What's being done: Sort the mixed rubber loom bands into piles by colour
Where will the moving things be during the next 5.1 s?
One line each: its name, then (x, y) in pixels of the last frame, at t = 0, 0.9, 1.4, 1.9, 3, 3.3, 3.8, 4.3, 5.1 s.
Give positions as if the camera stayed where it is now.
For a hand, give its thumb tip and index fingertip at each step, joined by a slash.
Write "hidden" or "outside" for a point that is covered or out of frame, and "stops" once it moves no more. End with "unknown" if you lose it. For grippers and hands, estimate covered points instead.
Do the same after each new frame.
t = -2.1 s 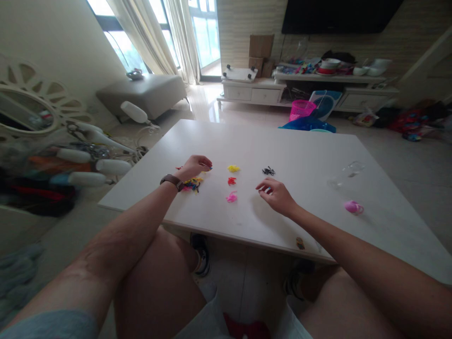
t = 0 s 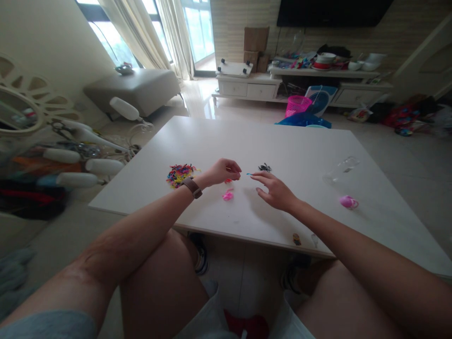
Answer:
blue loom band: (249, 174) (270, 183) hidden hidden hidden hidden hidden hidden hidden
left hand: (242, 178)/(239, 174) (229, 167)/(226, 164) (230, 166)/(226, 162) (226, 161)/(225, 159) (191, 164)/(191, 163) (195, 179)/(197, 175) (195, 175)/(198, 173) (196, 174)/(198, 170) (196, 173)/(199, 169)
right hand: (258, 189)/(247, 178) (272, 185)/(269, 186) (272, 183)/(270, 185) (272, 183)/(270, 184) (266, 188)/(263, 186) (267, 186)/(261, 178) (266, 185)/(260, 179) (265, 186)/(260, 182) (265, 187)/(259, 184)

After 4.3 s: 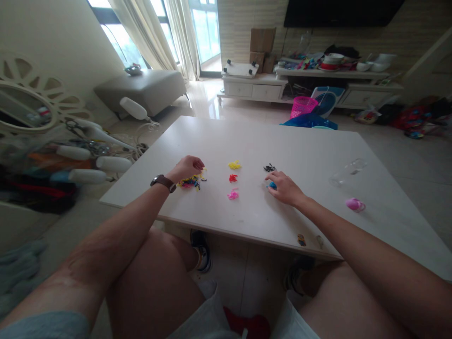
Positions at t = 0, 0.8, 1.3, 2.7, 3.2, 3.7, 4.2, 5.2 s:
black loom band: (204, 180) (204, 180) (204, 180) (204, 180) (204, 180) (204, 180) (205, 180) (234, 179)
left hand: (202, 173)/(204, 169) (202, 172)/(204, 168) (202, 171)/(203, 168) (201, 172)/(201, 170) (202, 175)/(204, 173) (199, 177)/(204, 173) (204, 178)/(207, 174) (233, 182)/(234, 177)
right hand: (270, 187)/(264, 182) (269, 188)/(264, 184) (269, 189)/(264, 186) (269, 189)/(264, 187) (269, 189)/(264, 187) (269, 189)/(264, 187) (269, 189)/(264, 187) (258, 195)/(248, 184)

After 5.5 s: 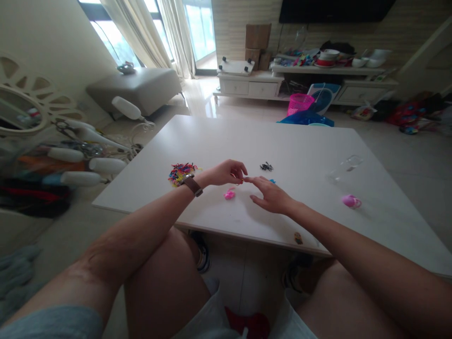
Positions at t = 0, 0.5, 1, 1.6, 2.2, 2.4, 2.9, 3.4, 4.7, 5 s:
black loom band: (243, 180) (246, 179) (271, 168) hidden hidden hidden hidden hidden hidden hidden
left hand: (245, 184)/(246, 177) (245, 181)/(248, 174) (231, 175)/(234, 169) (225, 170)/(226, 165) (226, 165)/(228, 159) (224, 163)/(225, 158) (226, 162)/(228, 158) (226, 162)/(227, 158) (230, 177)/(231, 175) (218, 165)/(219, 163)
right hand: (253, 196)/(241, 180) (254, 191)/(244, 181) (272, 176)/(271, 164) (270, 174)/(270, 164) (268, 175)/(266, 165) (268, 175)/(266, 166) (268, 177)/(265, 169) stops

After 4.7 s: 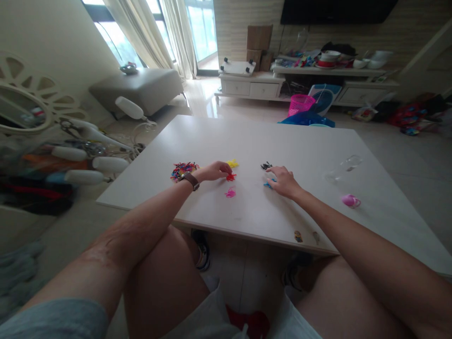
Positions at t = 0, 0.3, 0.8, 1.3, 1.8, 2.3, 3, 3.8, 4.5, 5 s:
black loom band: hidden hidden hidden hidden hidden hidden hidden (220, 186) (229, 188) (242, 189)
left hand: (231, 176)/(232, 175) (219, 165)/(221, 162) (195, 180)/(197, 176) (196, 185)/(197, 184) (195, 182)/(194, 182) (196, 179)/(196, 180) (195, 182)/(195, 182) (220, 186)/(221, 187) (227, 189)/(230, 191) (240, 190)/(243, 190)
right hand: (268, 179)/(265, 173) (269, 179)/(266, 172) (269, 180)/(265, 173) (267, 182)/(263, 176) (267, 182)/(263, 176) (268, 182)/(263, 177) (267, 183)/(262, 178) (268, 183)/(263, 178) (266, 183)/(261, 178) (251, 198)/(242, 190)

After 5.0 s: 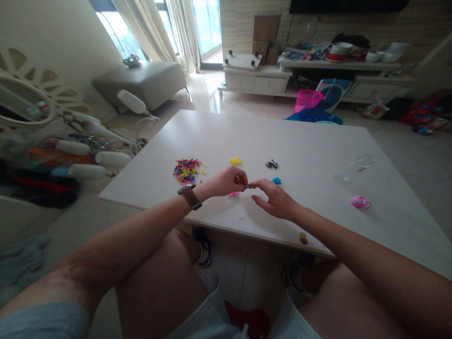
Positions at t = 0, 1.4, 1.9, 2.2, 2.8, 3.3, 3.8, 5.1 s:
black loom band: (246, 187) (269, 172) (275, 166) hidden hidden hidden hidden hidden
blue loom band: (245, 188) (259, 176) (259, 176) (260, 176) (259, 174) (260, 177) (280, 175) (275, 182)
left hand: (244, 189)/(246, 189) (262, 179)/(256, 177) (260, 179)/(257, 176) (258, 179)/(256, 177) (257, 179)/(257, 176) (259, 180)/(258, 178) (257, 182)/(256, 177) (233, 160)/(232, 159)
right hand: (255, 197)/(246, 189) (270, 172)/(270, 172) (277, 170)/(276, 165) (278, 170)/(278, 161) (265, 179)/(260, 177) (265, 182)/(258, 181) (283, 176)/(279, 176) (277, 183)/(274, 184)

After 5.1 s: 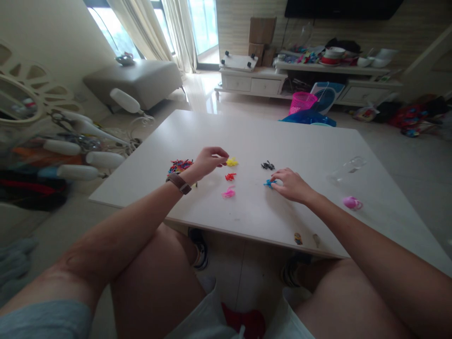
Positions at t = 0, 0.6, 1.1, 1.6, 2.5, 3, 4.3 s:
black loom band: (196, 186) (196, 184) (201, 181) (238, 178) (272, 167) hidden hidden
left hand: (229, 161)/(228, 160) (194, 187)/(197, 182) (201, 184)/(200, 183) (236, 179)/(235, 178) (238, 169)/(238, 169) (228, 162)/(228, 161) (190, 161)/(191, 157)
right hand: (272, 184)/(270, 185) (272, 185)/(269, 187) (271, 185)/(268, 187) (259, 193)/(251, 183) (271, 176)/(268, 165) (270, 175)/(268, 165) (269, 178)/(266, 171)

